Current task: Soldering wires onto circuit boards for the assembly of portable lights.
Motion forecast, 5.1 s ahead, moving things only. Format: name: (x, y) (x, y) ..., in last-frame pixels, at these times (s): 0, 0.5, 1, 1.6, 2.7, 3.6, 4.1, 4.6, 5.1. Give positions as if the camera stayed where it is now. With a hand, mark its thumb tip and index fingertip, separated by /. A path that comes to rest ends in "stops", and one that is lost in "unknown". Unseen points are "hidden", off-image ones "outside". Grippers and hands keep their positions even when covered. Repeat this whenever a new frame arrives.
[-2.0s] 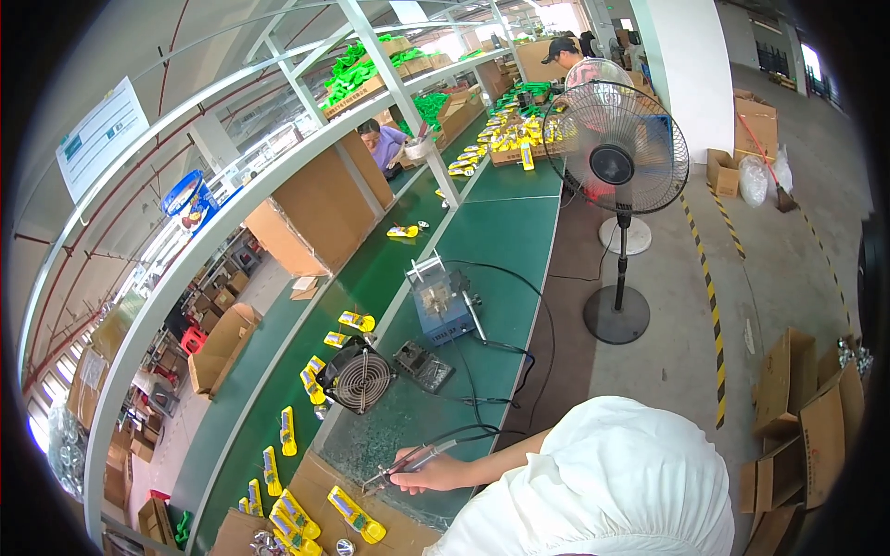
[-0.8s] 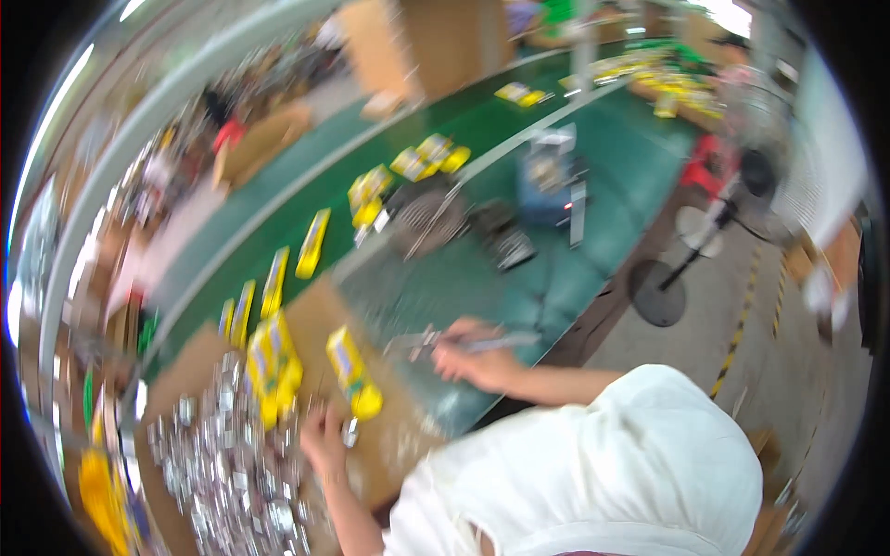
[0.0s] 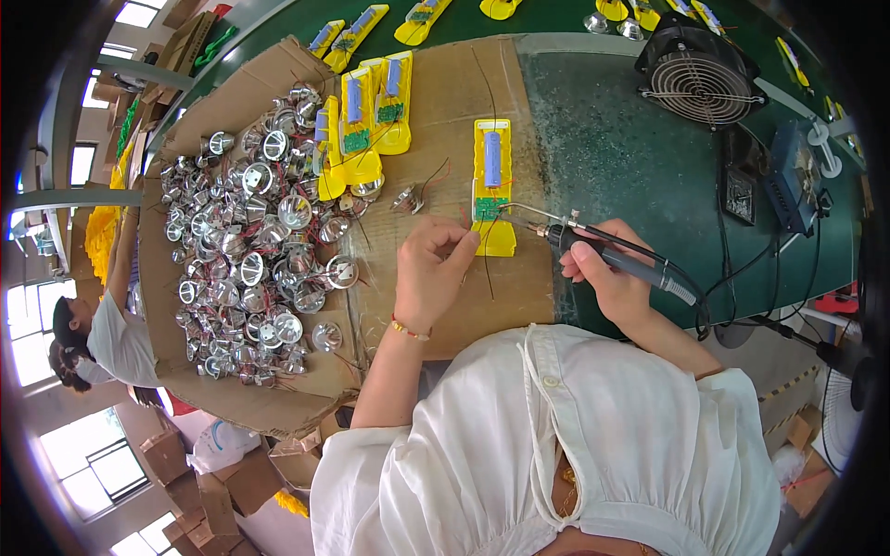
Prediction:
soldering iron with solder feed tube: (609, 254) (603, 246) (615, 247) (608, 255) (682, 228) (682, 211) (664, 246) (612, 241) (602, 235)
yellow light housing with battery and board: (492, 188) (492, 188) (492, 188) (492, 188) (543, 108) (616, 7) stops
yellow light housing with battery and board: (501, 6) (501, 6) (501, 6) (501, 6) (501, 6) (500, 160) (496, 174) stops
silver reflector with wires: hidden hidden (458, 262) hidden (531, 178) (594, 19) stops
left hand: (472, 235)/(469, 235) (473, 237)/(469, 238) (457, 221)/(462, 224) (489, 228)/(482, 231) (518, 141)/(511, 149) (522, 227)/(485, 210) (450, 186)/(444, 185) (477, 216)/(475, 217) (481, 215)/(475, 221)
right hand: (579, 242)/(580, 235) (571, 232)/(572, 227) (593, 233)/(591, 227) (579, 244)/(579, 235) (667, 217)/(667, 211) (671, 200)/(669, 196) (645, 233)/(646, 223) (583, 230)/(584, 219) (570, 225)/(574, 215)

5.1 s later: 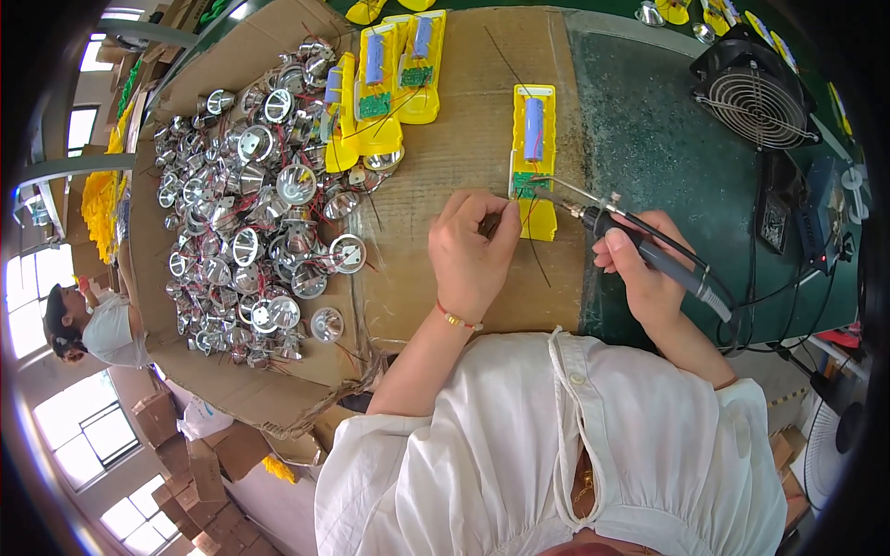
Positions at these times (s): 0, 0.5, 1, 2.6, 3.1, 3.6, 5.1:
soldering iron with solder feed tube: (644, 249) (660, 260) (652, 257) (707, 251) (708, 247) (691, 273) (643, 277)
yellow light housing with battery and board: hidden hidden hidden outside (530, 182) stops
left hand: (511, 206)/(503, 212) (510, 204)/(504, 208) (521, 213)/(515, 209) (552, 24)/outside (408, 213)/(393, 195) (371, 199)/(374, 194) (517, 231)/(513, 230)
right hand: (611, 234)/(615, 221) (636, 243)/(638, 231) (624, 240)/(628, 229) (691, 231)/(691, 227) (703, 233)/(697, 226) (687, 260)/(686, 249) (617, 265)/(622, 257)

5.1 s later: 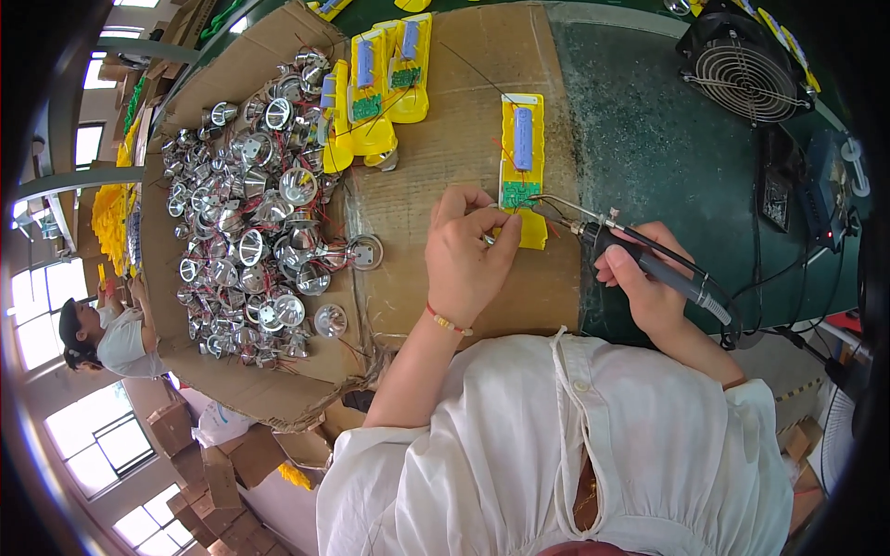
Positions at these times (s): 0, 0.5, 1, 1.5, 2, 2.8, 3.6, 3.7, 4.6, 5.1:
soldering iron with solder feed tube: (640, 259) (649, 254) (651, 250) (640, 249) (640, 242) (692, 242) (699, 241) (691, 243) (691, 220) (684, 248)
yellow light housing with battery and board: (523, 171) (523, 171) (523, 171) (523, 171) (523, 171) (523, 171) (567, 55) (587, 13) outside outside
yellow light housing with battery and board: outside outside outside outside outside outside outside outside (521, 161) (526, 166)
silver reflector with wires: (488, 239) (487, 225) (486, 209) (481, 232) (490, 249) (502, 274) (546, 124) (550, 105) outside outside
left hand: (512, 221)/(508, 220) (511, 217)/(508, 218) (434, 208)/(443, 206) (503, 211)/(498, 215) (507, 208)/(502, 215) (412, 219)/(404, 207) (550, 111)/(529, 48) (571, 53)/(549, 1) (532, 171)/(498, 122) (400, 198)/(388, 203)
right hand: (611, 247)/(617, 239) (627, 241)/(628, 228) (628, 236)/(629, 224) (615, 235)/(617, 223) (618, 226)/(614, 216) (675, 224)/(670, 215) (676, 221)/(674, 217) (669, 224)/(668, 219) (682, 210)/(678, 205) (672, 235)/(671, 225)

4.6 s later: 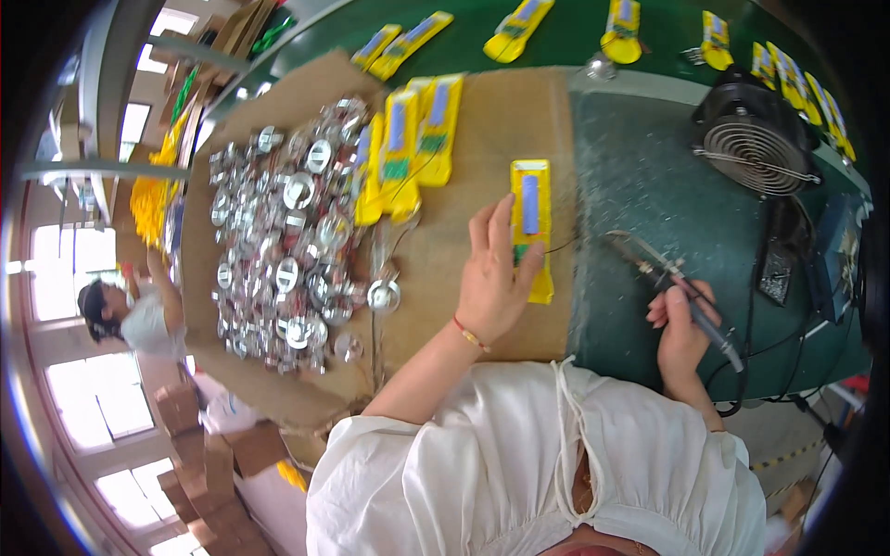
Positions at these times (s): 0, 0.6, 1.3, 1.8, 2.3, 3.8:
soldering iron with solder feed tube: (681, 296) (668, 324) (627, 322) (638, 324) (649, 330) (678, 324)
silver reflector with wires: (384, 295) hidden hidden hidden (477, 311) (509, 325)
left hand: (535, 244)/(510, 197) (422, 250)/(412, 253) (520, 270)/(511, 279) (520, 268)/(509, 279) (519, 288)/(509, 278) (511, 280)/(511, 274)
right hand: (674, 287)/(672, 281) (656, 312)/(659, 302) (598, 305)/(604, 298) (612, 308)/(618, 299) (622, 312)/(628, 306) (662, 311)/(666, 303)

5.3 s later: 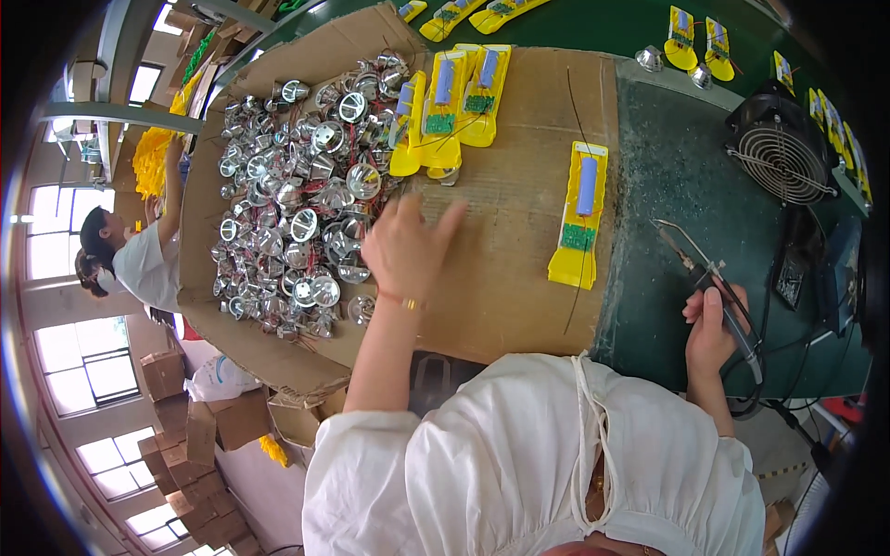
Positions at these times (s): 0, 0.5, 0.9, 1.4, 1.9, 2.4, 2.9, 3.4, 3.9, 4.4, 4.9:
soldering iron with solder feed tube: (716, 299) (705, 320) (700, 325) (664, 318) (675, 306) (682, 317) (668, 314) (693, 313) (713, 307) (712, 305) (720, 297)
yellow light housing with battery and board: (580, 214) (580, 214) (580, 214) (580, 214) (580, 214) (580, 214) (580, 214) (584, 214) (638, 42) (735, 85) (735, 85)
yellow light housing with battery and board: (506, 11) (506, 11) (506, 11) (506, 11) (506, 11) (506, 11) (506, 11) (506, 11) (506, 11) (571, 66) (561, 208)
silver reflector with wires: (444, 171) (501, 264) (492, 265) (506, 271) (523, 278) (544, 287) (579, 218) (608, 149) (629, 89) (710, 88) (710, 88)
left hand: (464, 202)/(431, 210) (513, 275)/(491, 231) (508, 213)/(500, 215) (554, 250)/(547, 252) (558, 245)/(548, 253) (553, 248)/(548, 251) (568, 259)/(561, 258) (565, 260)/(559, 257) (608, 62)/(585, 65) (558, 103)/(544, 107) (439, 243)/(409, 272)
right hand: (713, 287)/(712, 279) (697, 302)/(698, 294) (690, 311)/(693, 301) (639, 302)/(649, 294) (650, 285)/(651, 280) (659, 298)/(663, 290) (646, 298)/(651, 292) (682, 293)/(682, 288) (703, 287)/(704, 283) (703, 288)/(704, 283) (717, 284)/(714, 279)

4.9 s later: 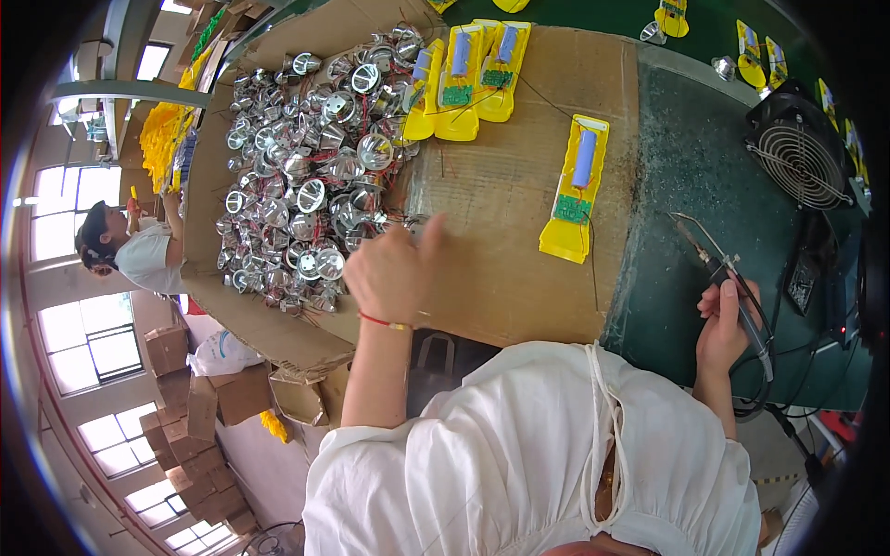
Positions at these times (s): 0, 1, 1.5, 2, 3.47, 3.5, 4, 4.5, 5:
soldering iron with solder feed tube: (733, 292) (667, 293) (671, 292) (671, 293) (669, 282) (666, 281) (681, 292) (718, 307) (714, 304)
yellow light housing with battery and board: (574, 188) (574, 188) (574, 188) (574, 188) (574, 188) (574, 188) (574, 188) (575, 188) (658, 14)
silver reflector with wires: hidden (528, 269) (530, 274) (531, 276) (532, 276) (531, 277) (528, 276) (524, 284) (615, 41)
left hand: (446, 219)/(414, 249) (540, 229)/(533, 230) (542, 236)/(538, 237) (546, 239)/(542, 240) (554, 227)/(545, 229) (554, 227)/(544, 229) (551, 230)/(543, 232) (543, 232)/(538, 236) outside
right hand: (731, 278)/(727, 272) (641, 276)/(649, 270) (649, 272)/(654, 269) (646, 272)/(651, 267) (647, 263)/(651, 258) (647, 261)/(649, 256) (663, 266)/(663, 262) (706, 282)/(708, 279) (700, 283)/(702, 281)

